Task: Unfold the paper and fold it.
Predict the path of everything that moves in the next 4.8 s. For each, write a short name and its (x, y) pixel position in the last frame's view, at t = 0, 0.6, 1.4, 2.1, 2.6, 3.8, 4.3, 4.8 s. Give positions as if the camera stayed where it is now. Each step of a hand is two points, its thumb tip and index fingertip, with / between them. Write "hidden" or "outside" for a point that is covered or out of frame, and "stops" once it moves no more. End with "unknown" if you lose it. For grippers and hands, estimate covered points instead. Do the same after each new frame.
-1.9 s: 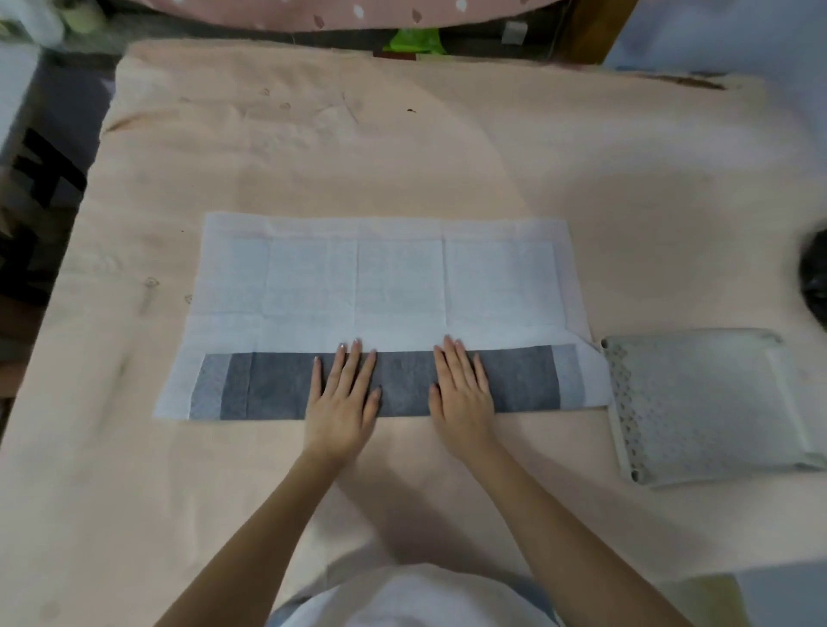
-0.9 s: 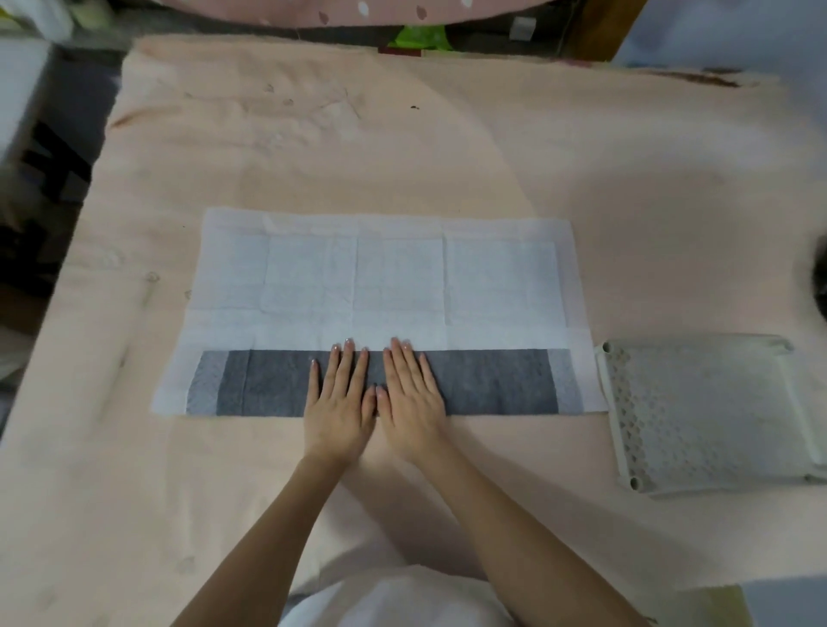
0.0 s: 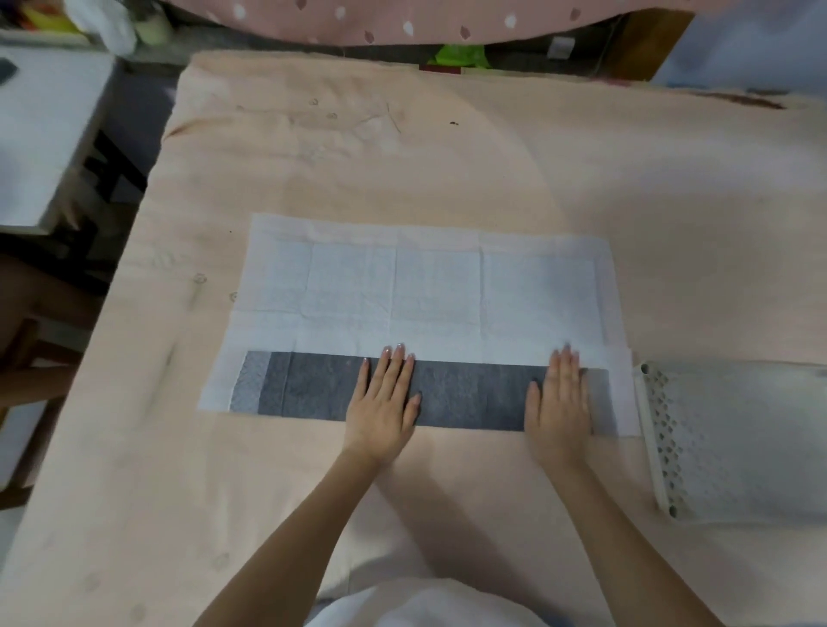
grey and white paper sheet: (424, 327) (427, 329) (423, 327) (420, 322) (423, 319) (419, 347) (414, 351) (412, 352)
left hand: (413, 389)/(403, 358) (370, 371)/(361, 340) (342, 323)/(333, 292) (398, 236)/(391, 204) (374, 234)/(366, 231) (428, 307)/(415, 283) (416, 313)/(407, 287) (454, 311)/(444, 278)
right hand: (538, 381)/(560, 355) (430, 386)/(441, 355) (443, 347)/(445, 326) (467, 244)/(470, 213) (501, 240)/(507, 239) (437, 301)/(446, 272) (426, 311)/(437, 285) (495, 306)/(510, 281)

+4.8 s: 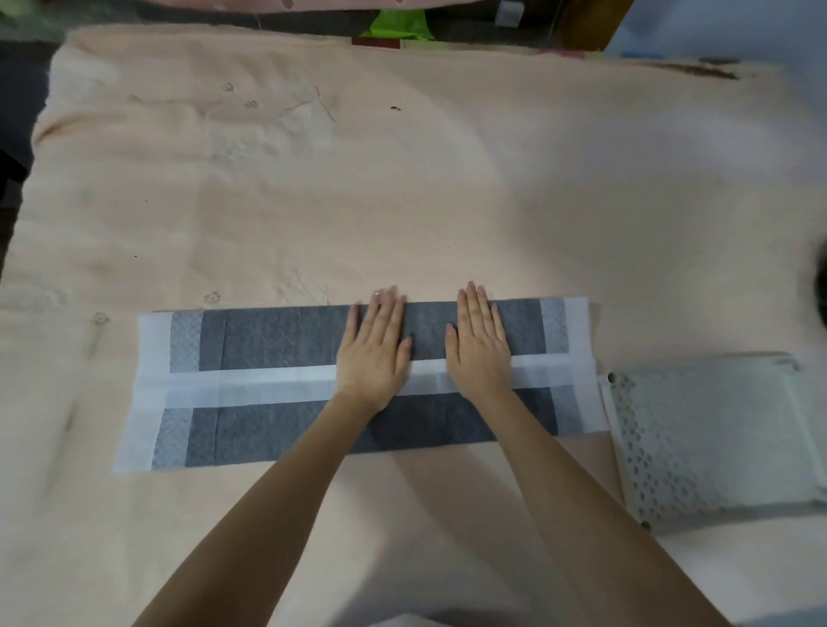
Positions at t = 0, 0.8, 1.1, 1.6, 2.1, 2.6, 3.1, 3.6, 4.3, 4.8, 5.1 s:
grey and white paper sheet: (366, 381) (362, 380) (371, 376) (377, 376) (383, 380) (364, 382) (385, 384) (433, 379) (448, 373) stops
left hand: (408, 334)/(395, 295) (454, 334)/(440, 294) (405, 343)/(387, 298) (275, 332)/(265, 300) (211, 320)/(194, 289) (191, 320)/(159, 330) (222, 304)/(216, 314) (326, 317)/(334, 296) (357, 358)/(339, 329) (349, 356)/(340, 325) (343, 357)/(325, 322)
right hand: (453, 322)/(468, 291) (513, 316)/(537, 291) (380, 327)/(390, 292) (381, 340)/(397, 309) (324, 346)/(357, 314) (154, 419)/(194, 382) (172, 380)/(222, 378) (360, 373)/(360, 373) (405, 378)/(425, 380) (347, 334)/(365, 303) (378, 333)/(396, 300)

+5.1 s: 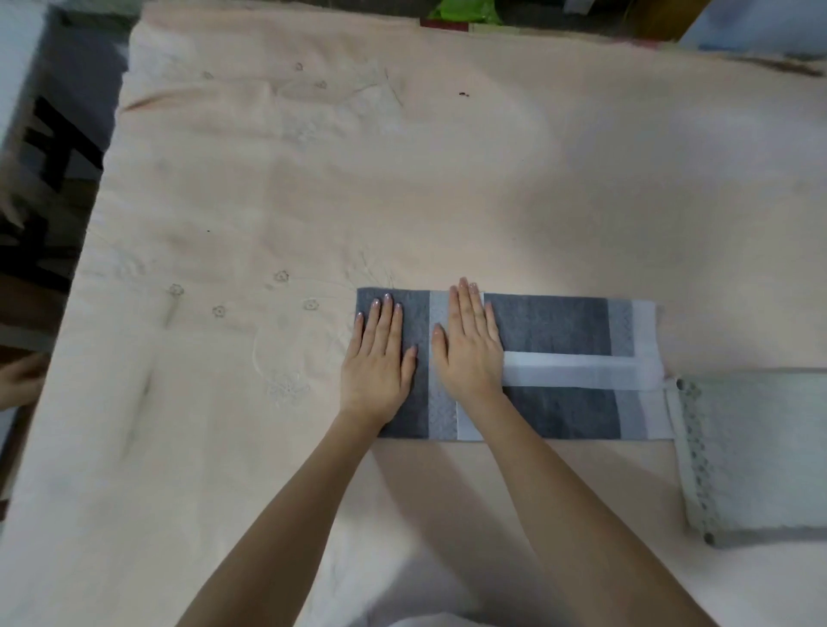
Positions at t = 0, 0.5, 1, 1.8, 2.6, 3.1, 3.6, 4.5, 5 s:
grey and white paper sheet: (510, 367) (509, 366) (512, 368) (505, 412) (454, 393) (455, 397) (460, 416) (457, 413) (449, 383)
left hand: (407, 344)/(389, 308) (401, 323)/(377, 295) (386, 379)/(357, 350) (362, 381)/(342, 384) (409, 319)/(393, 315) (379, 469)/(404, 426) (378, 530)/(396, 496) (382, 460)/(376, 499) (387, 414)/(371, 426)
right hand: (443, 323)/(460, 291) (448, 324)/(465, 291) (446, 325)/(462, 291) (466, 325)/(495, 329) (505, 336)/(515, 344) (525, 472)/(497, 428) (525, 546)/(508, 467) (525, 466)/(530, 485) (519, 425)/(526, 445)

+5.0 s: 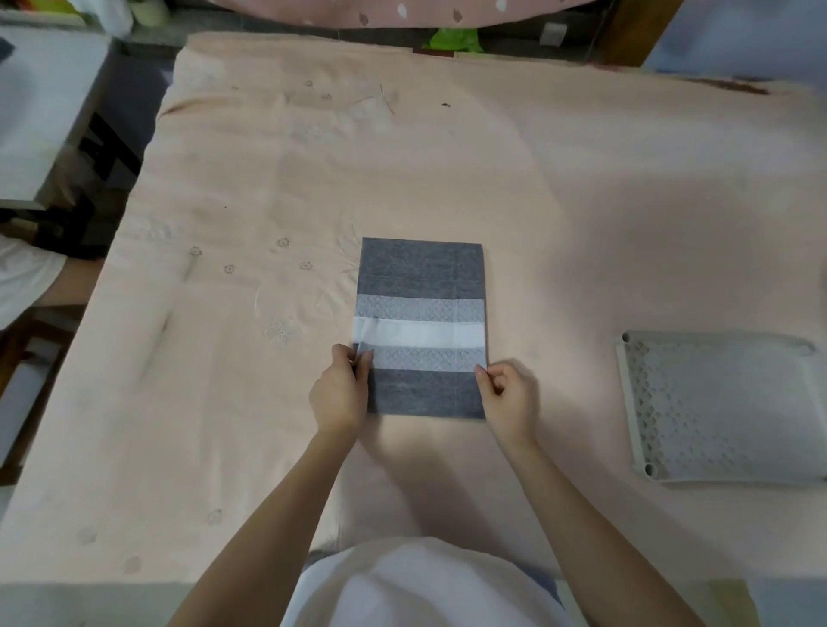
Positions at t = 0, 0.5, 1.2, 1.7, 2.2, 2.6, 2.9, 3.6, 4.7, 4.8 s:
left hand: (364, 351)/(351, 364) (361, 361)/(371, 335) (355, 363)/(367, 329) (431, 367)/(420, 332) (391, 362)/(376, 332) (388, 360)/(368, 333) (385, 358)/(362, 330) (396, 354)/(382, 326) (418, 385)/(441, 354) (417, 382)/(442, 350)
right hand: (481, 369)/(487, 385) (451, 359)/(456, 331) (451, 363)/(471, 334) (453, 363)/(471, 336) (453, 365)/(472, 333) (400, 363)/(413, 333) (446, 366)/(462, 334) (440, 359)/(455, 330) (488, 367)/(470, 351) (503, 356)/(492, 339)

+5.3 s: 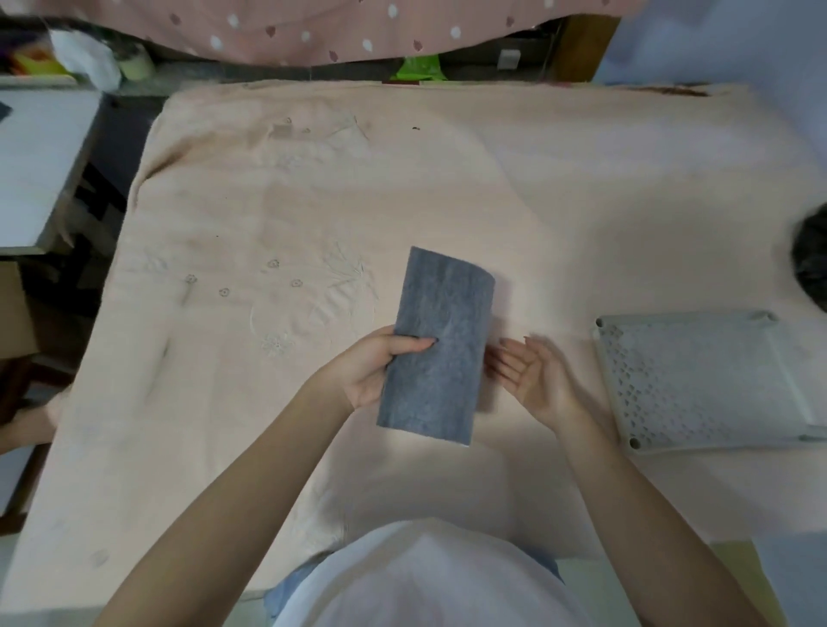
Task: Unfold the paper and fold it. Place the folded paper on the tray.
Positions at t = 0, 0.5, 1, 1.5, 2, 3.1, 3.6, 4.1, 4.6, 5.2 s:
grey and white paper sheet: (437, 345) (425, 384) (403, 407) (398, 419) (418, 420) (630, 521) (789, 588) (803, 479) (749, 393) (711, 374)
left hand: (440, 346)/(452, 338) (373, 374)/(386, 370) (334, 394)/(338, 392) (318, 398)/(327, 400) (330, 409)/(343, 409) (554, 438)/(568, 442) (705, 492)/(717, 493) (720, 416)/(727, 414) (663, 368)/(670, 367) (639, 366)/(631, 365)
right hand: (521, 339)/(499, 344) (482, 384)/(470, 376) (470, 395)/(465, 385) (470, 420)/(465, 405) (482, 428)/(479, 410) (718, 604)/(704, 579) outside outside outside/(823, 389) (778, 361)/(763, 354)

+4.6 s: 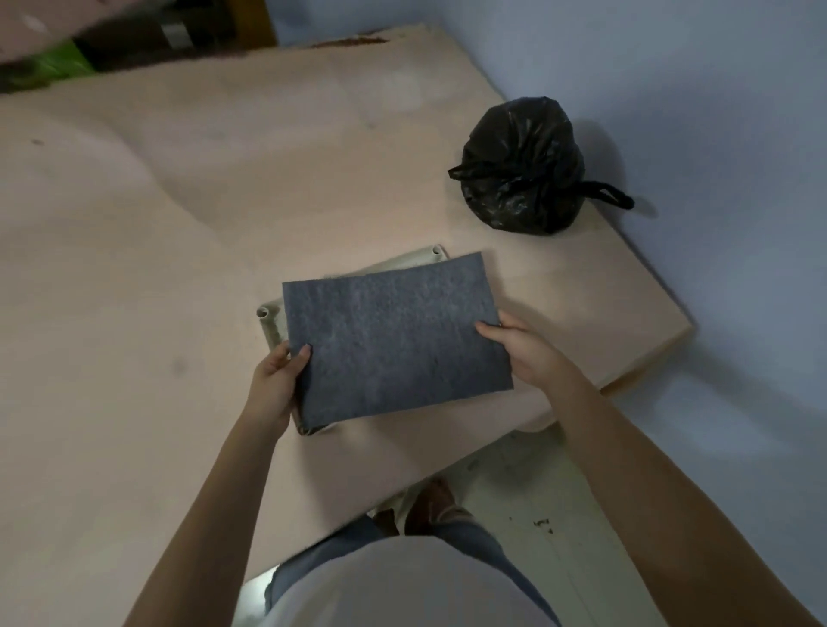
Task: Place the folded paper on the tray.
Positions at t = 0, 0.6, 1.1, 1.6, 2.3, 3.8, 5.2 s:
grey and white paper sheet: (395, 340) (385, 326) (390, 325) (381, 330) stops
left hand: (308, 346)/(316, 341) (303, 347)/(304, 347) (308, 345)/(312, 344) (344, 349)/(316, 337) (369, 334)/(334, 309) (362, 334)/(331, 321) (388, 374)/(375, 346)
right hand: (472, 322)/(463, 311) (438, 293)/(432, 290) (443, 301)/(440, 293) (439, 302)/(448, 284) (438, 307)/(447, 278) (406, 300)/(419, 273) (400, 359)/(380, 338)

